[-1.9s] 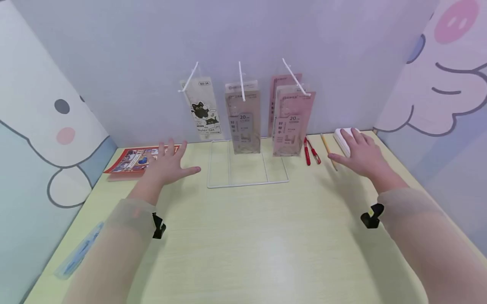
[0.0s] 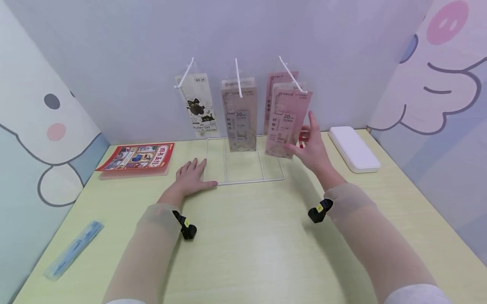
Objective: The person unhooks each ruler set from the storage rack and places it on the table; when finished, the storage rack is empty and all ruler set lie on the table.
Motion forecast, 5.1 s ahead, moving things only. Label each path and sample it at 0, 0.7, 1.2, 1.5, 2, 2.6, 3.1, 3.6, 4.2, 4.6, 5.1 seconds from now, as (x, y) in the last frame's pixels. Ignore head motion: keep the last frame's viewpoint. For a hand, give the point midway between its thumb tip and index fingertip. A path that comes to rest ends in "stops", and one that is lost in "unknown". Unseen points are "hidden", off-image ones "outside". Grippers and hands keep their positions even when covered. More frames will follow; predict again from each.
pink ruler set: (286, 124) (292, 129) (300, 134) (306, 137) (314, 139) (333, 160) (349, 170) (360, 178) (369, 201) (375, 215) (388, 217)
right hand: (299, 128) (296, 125) (304, 129) (310, 132) (317, 135) (335, 149) (354, 155) (363, 160) (364, 182) (363, 196) (376, 198)

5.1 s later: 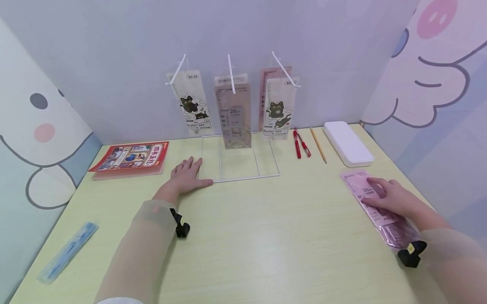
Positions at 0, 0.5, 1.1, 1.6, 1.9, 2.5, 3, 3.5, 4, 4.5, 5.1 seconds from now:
pink ruler set: (380, 209) (386, 208) (386, 201) stops
white ruler set with black cats: (279, 108) (279, 108) (279, 108) (279, 108) (279, 108) (277, 108) (275, 109) (288, 119) (295, 125) (302, 131) (319, 141)
right hand: (370, 191) (379, 189) (365, 168) (311, 140) (291, 126) (283, 112) (282, 105) (294, 103) (299, 110) (308, 109) (324, 115)

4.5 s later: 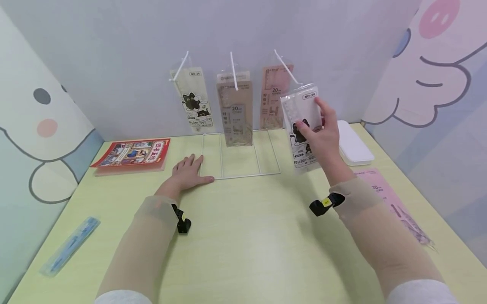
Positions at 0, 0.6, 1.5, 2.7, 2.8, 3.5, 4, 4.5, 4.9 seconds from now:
white ruler set with black cats: (304, 128) (320, 139) (338, 188) (350, 209) (350, 210) (356, 211) (357, 212) (352, 215) (352, 215)
right hand: (309, 107) (326, 114) (334, 162) (342, 188) (343, 188) (347, 191) (348, 191) (343, 169) (308, 139)

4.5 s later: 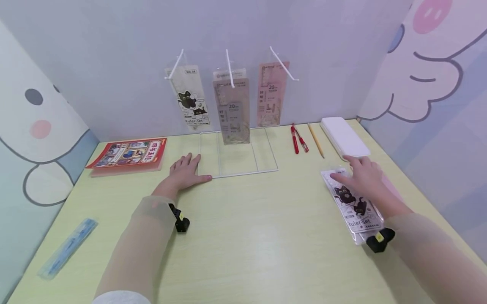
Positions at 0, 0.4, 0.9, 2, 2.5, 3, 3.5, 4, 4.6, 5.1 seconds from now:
pink ruler set: (272, 94) (272, 94) (272, 94) (272, 93) (273, 98) (279, 107) (285, 114) (292, 122) (300, 127) (307, 130)
right hand: (340, 166) (306, 136) (285, 114) (275, 93) (277, 93) (284, 100) (289, 107) (296, 114) (303, 119) (312, 120)

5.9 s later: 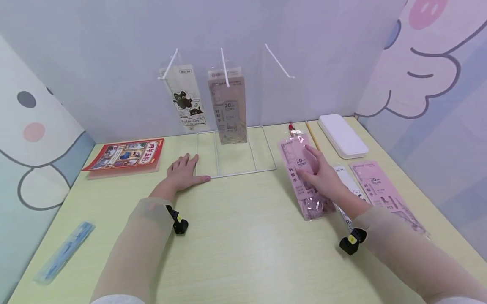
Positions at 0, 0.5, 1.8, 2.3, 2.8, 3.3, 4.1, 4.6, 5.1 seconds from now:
pink ruler set: (306, 177) (310, 195) (318, 208) (317, 230) stops
grey-brown ruler set: (229, 111) (229, 111) (229, 111) (229, 111) (229, 111) (229, 111) (231, 116) (238, 124) (245, 130)
right hand: (304, 157) (303, 179) (310, 195) (294, 166) (254, 142) (237, 127) (233, 115) (236, 114) (241, 119)

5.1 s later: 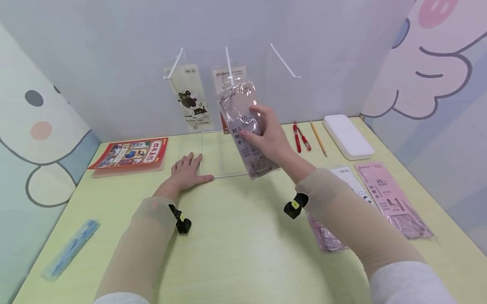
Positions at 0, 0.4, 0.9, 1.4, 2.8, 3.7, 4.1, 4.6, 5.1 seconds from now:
grey-brown ruler set: (249, 130) (250, 132) (250, 134) (258, 159) (286, 221) (288, 218) stops
right hand: (245, 118) (248, 119) (249, 124) (251, 150) (274, 205) (275, 199) (264, 145) (246, 114) (237, 100)

